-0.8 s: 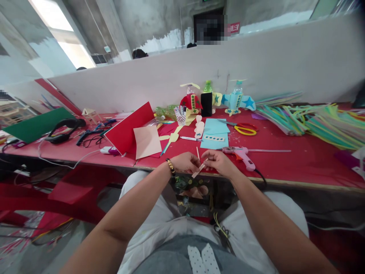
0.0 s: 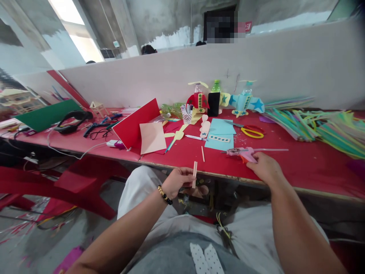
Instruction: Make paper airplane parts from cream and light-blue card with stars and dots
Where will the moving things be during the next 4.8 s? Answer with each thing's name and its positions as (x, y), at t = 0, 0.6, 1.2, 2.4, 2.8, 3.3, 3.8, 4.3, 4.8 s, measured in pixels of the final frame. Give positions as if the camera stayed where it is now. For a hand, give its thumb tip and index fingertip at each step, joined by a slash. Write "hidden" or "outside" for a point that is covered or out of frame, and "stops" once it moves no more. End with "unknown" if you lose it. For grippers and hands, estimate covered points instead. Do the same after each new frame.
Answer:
pair of wooden sticks: (194, 174) (195, 166) (199, 167) (197, 165) (197, 165) (196, 163) (196, 163) (194, 161) (192, 159)
pink hot glue gun: (246, 155) (240, 161) (234, 166) (230, 168) (229, 170) (228, 170) (228, 170) (227, 171) (225, 173)
left hand: (199, 178)/(196, 174) (199, 170)/(199, 161) (203, 172)/(202, 160) (201, 169)/(201, 159) (200, 168)/(200, 158) (200, 167)/(199, 157) (200, 167)/(199, 156) (198, 166)/(197, 155) (197, 164)/(195, 154)
right hand: (247, 163)/(251, 159) (235, 170)/(227, 167) (229, 177)/(225, 174) (228, 180)/(228, 182) (228, 181)/(229, 186) (227, 182)/(226, 183) (226, 182)/(224, 180) (226, 184)/(223, 181) (225, 186)/(217, 173)

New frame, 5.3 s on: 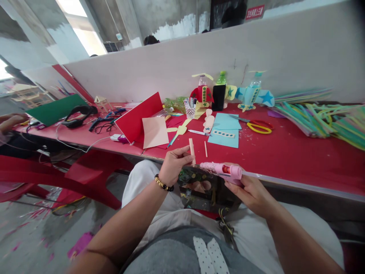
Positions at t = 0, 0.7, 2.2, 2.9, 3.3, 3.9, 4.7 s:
pair of wooden sticks: (192, 152) (191, 143) (209, 156) stops
pink hot glue gun: (226, 170) (256, 152) (258, 145) stops
left hand: (195, 157)/(194, 148) (192, 146)/(191, 137) (210, 158)/(215, 156) (209, 160)/(214, 157) (209, 159)/(213, 158) (209, 159)/(214, 157) (207, 159)/(216, 156)
right hand: (226, 183)/(218, 171) (255, 154)/(253, 164) (213, 145)/(215, 149) (213, 148)/(213, 148) stops

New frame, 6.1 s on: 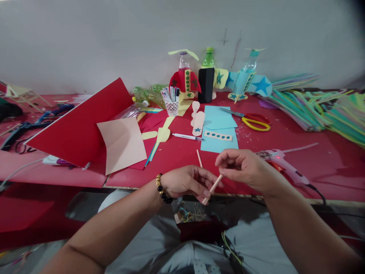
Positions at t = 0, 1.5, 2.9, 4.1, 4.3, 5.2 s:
pair of wooden sticks: (213, 189) (212, 192) (204, 170) (211, 166) (206, 169) (210, 172)
left hand: (214, 199)/(220, 188) (213, 201)/(222, 194) (217, 185)/(211, 161) (203, 165)/(207, 167) (210, 175)/(208, 166) (200, 172)/(207, 175)
right hand: (219, 170)/(217, 168) (220, 181)/(219, 179) (218, 169)/(220, 169) (220, 168)/(223, 169) (218, 170)/(220, 170) (219, 172)/(214, 174)

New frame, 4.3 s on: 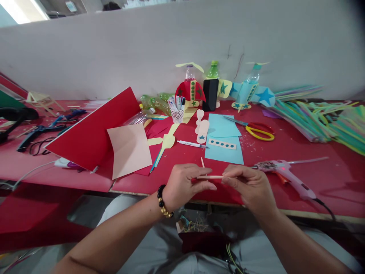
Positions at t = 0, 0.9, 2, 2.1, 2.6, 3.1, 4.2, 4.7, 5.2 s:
pair of wooden sticks: (211, 177) (215, 181) (269, 158) (272, 157) (274, 158) (275, 157) (262, 194) (247, 201) (241, 195)
light-blue card piece with rounded end: (224, 126) (224, 126) (228, 123) (229, 123) (230, 124) (230, 124) (233, 183) (229, 182) (219, 180)
single short wooden stick: (204, 166) (204, 166) (204, 166) (204, 166) (204, 166) (204, 166) (205, 162) (190, 161) (188, 159)
left hand: (215, 184)/(213, 175) (205, 180)/(211, 183) (220, 137)/(219, 133) (221, 135)/(218, 133) (222, 136)/(217, 135) (219, 133)/(219, 134) (197, 177)/(213, 167) (186, 164)/(196, 154) (217, 201)/(225, 189)
right hand: (223, 179)/(225, 180) (224, 182)/(219, 183) (289, 165)/(286, 167) (292, 166)/(289, 166) (295, 165)/(292, 166) (296, 165)/(293, 166) (275, 184)/(273, 184) (255, 189)/(252, 191) (248, 185)/(244, 186)

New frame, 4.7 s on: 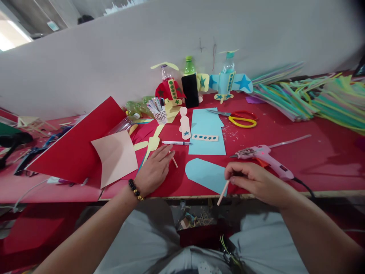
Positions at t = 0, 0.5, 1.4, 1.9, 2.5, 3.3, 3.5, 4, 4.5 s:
pair of wooden sticks: (224, 191) (218, 186) (214, 188) (212, 184) (213, 180) (212, 180) (210, 180) (211, 180) (210, 183)
light-blue card piece with rounded end: (206, 175) (199, 174) (193, 175) stops
left hand: (167, 163)/(176, 152) (198, 195)/(206, 183) (196, 196)/(214, 190) (194, 195)/(212, 188) (195, 194)/(213, 186) (197, 193)/(213, 185) (197, 193)/(212, 185) (197, 193)/(212, 187) (194, 191)/(212, 186)
right hand: (231, 178)/(228, 181) (225, 175)/(220, 177) (213, 172)/(210, 174) (220, 201)/(219, 199) (215, 203)/(211, 198) (212, 201)/(208, 197) (212, 202)/(207, 198) (213, 203)/(209, 199) (266, 163)/(271, 156)

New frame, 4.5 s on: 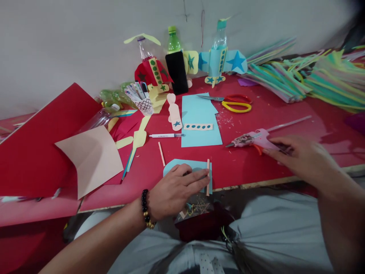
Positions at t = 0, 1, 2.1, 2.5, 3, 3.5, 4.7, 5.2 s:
pink hot glue gun: (260, 141) (276, 136) (254, 157) (252, 159) (250, 157) (250, 158) (251, 161) (251, 165)
left hand: (191, 188)/(211, 180) (201, 189)/(212, 178) stops
right hand: (264, 149)/(268, 141) (273, 155)/(272, 148) (252, 170)/(250, 171) (251, 172)/(256, 174) (249, 171)/(247, 168) (249, 173)/(247, 168) (250, 177)/(249, 173) (252, 182)/(243, 170)

